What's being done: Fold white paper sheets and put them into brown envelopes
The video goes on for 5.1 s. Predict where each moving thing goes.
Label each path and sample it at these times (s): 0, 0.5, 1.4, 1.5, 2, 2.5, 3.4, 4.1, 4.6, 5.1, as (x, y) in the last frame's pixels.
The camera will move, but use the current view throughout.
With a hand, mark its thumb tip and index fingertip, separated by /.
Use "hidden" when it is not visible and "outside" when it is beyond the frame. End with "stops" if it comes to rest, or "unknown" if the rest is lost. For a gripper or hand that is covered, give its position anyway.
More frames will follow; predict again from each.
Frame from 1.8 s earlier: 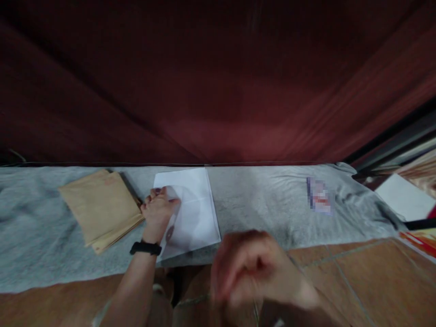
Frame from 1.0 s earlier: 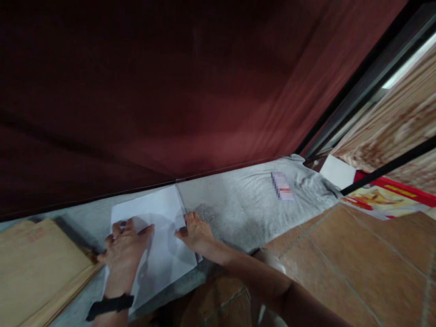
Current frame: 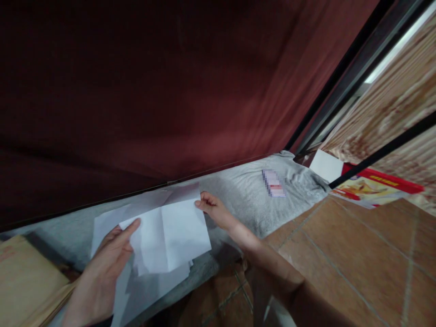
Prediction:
white paper sheet: (163, 227) (189, 183) (216, 216) (216, 215) (216, 217) (218, 219) (217, 212) (218, 211) (214, 207) (215, 206)
right hand: (194, 203)/(200, 206) (223, 186)/(221, 184) (240, 222)/(229, 209) (241, 226)/(229, 215) (246, 225)/(232, 220) (246, 223)/(235, 222) (245, 223)/(238, 221) (243, 218)/(241, 220) (234, 204)/(237, 209) (233, 202)/(241, 207)

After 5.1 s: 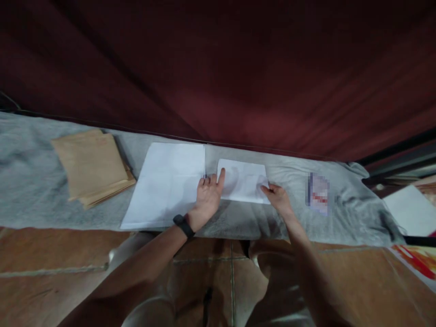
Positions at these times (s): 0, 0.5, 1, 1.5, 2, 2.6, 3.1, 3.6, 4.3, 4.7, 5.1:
left hand: (217, 186)/(223, 172) (238, 204)/(249, 198) (241, 203)/(245, 192) (230, 188)/(230, 180) (221, 182)/(223, 172) (221, 182)/(224, 178) (219, 180)/(224, 178) (219, 179)/(223, 177) (219, 178)/(223, 173) (235, 186)/(233, 172) (230, 186)/(227, 171)
right hand: (261, 187)/(268, 197) (261, 187)/(265, 195) (261, 184)/(263, 192) (261, 180)/(263, 184) (261, 179)/(263, 182) (260, 179)/(263, 182) (260, 177)/(264, 180) (262, 176)/(265, 174) (234, 183)/(238, 171) (237, 183)/(237, 171) (246, 179)/(250, 169)

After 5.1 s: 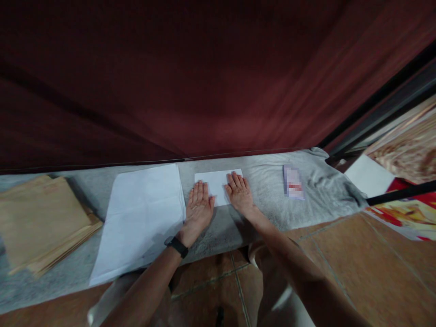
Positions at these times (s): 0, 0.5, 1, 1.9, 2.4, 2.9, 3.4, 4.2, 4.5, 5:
white paper sheet: (220, 187) (220, 187) (221, 185) (220, 187) (228, 171) (220, 178) (214, 190) (215, 191) (218, 192) (221, 192)
left hand: (212, 198)/(205, 184) (208, 198)/(204, 184) (223, 186)/(218, 176) (206, 193)/(199, 181) (212, 188)/(207, 175) (218, 190)/(214, 188) (209, 197)/(208, 191) (199, 190)/(192, 176) (201, 198)/(205, 187) (207, 202)/(209, 191)
right hand: (226, 187)/(229, 176) (228, 184)/(230, 173) (221, 190)/(219, 178) (244, 184)/(245, 182) (250, 169)/(245, 172) (217, 201)/(212, 193) (219, 190)/(212, 185) (209, 199)/(210, 186) (215, 197)/(213, 184) (217, 196)/(217, 184)

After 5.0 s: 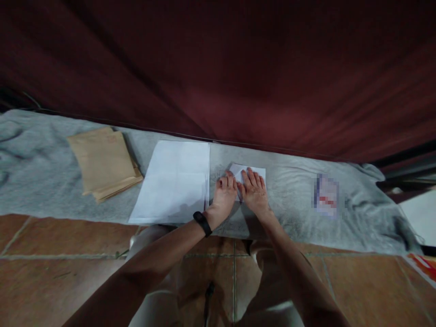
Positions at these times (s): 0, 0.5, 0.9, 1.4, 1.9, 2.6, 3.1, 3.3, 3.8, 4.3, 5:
white paper sheet: (245, 182) (245, 183) (247, 183) (238, 181) (239, 179) (239, 181) (240, 178) (240, 175) (232, 177) (238, 181) (233, 191)
left hand: (230, 187)/(234, 177) (230, 190)/(236, 175) (228, 187)/(235, 177) (222, 178)/(228, 170) (221, 176)/(226, 167) (219, 176)/(223, 164) (224, 180)/(219, 163) (225, 177)/(217, 163) (229, 176)/(227, 171) (232, 189)/(229, 180) (230, 181)/(227, 177)
right hand: (240, 185)/(243, 172) (247, 182)/(252, 170) (237, 187)/(236, 175) (243, 182)/(247, 170) (243, 183)/(245, 171) (256, 181)/(261, 171) (234, 197)/(230, 181) (248, 190)/(238, 180) (250, 189)/(241, 183) (255, 195)/(242, 185) (240, 217)/(231, 211)

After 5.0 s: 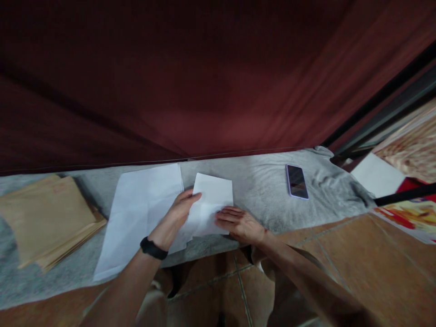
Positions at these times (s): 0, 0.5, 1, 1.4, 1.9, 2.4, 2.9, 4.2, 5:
left hand: (204, 195)/(203, 192) (217, 195)/(219, 183) (220, 193)/(220, 181) (213, 192)/(211, 179) (208, 192)/(203, 180) (202, 191)/(191, 182) (199, 194)/(189, 182) (229, 225)/(234, 213) (193, 192)/(190, 186)
right hand: (225, 228)/(215, 225) (230, 222)/(216, 217) (228, 231)/(216, 220) (217, 191)/(215, 182) (213, 190)/(216, 178) (217, 192)/(221, 179) (216, 194)/(219, 181) (213, 186)/(212, 177) (224, 182)/(225, 182)

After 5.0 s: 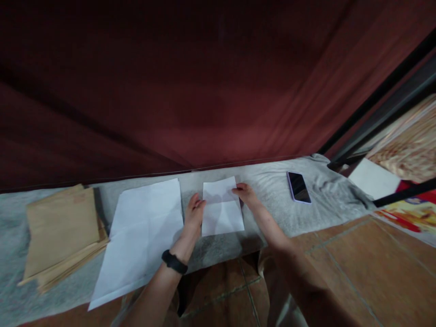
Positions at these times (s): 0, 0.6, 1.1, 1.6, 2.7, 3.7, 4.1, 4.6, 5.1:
white paper sheet: (221, 205) (219, 196) (215, 216) (221, 211) (217, 209) (220, 210) (215, 198) (218, 204) (217, 201)
left hand: (204, 200)/(200, 194) (187, 188)/(198, 188) (209, 205)/(206, 189) (214, 195)/(213, 184) (222, 235)/(218, 216) (200, 208)/(199, 211) (205, 214)/(202, 212) (204, 236)/(213, 219) (206, 210)/(206, 211)
right hand: (231, 189)/(232, 190) (236, 197)/(234, 199) (224, 211)/(217, 215) (219, 208)/(209, 209) (241, 189)/(245, 179) (239, 195)/(239, 184) (238, 213)/(223, 202) (235, 219)/(229, 216) (235, 203)/(236, 209)

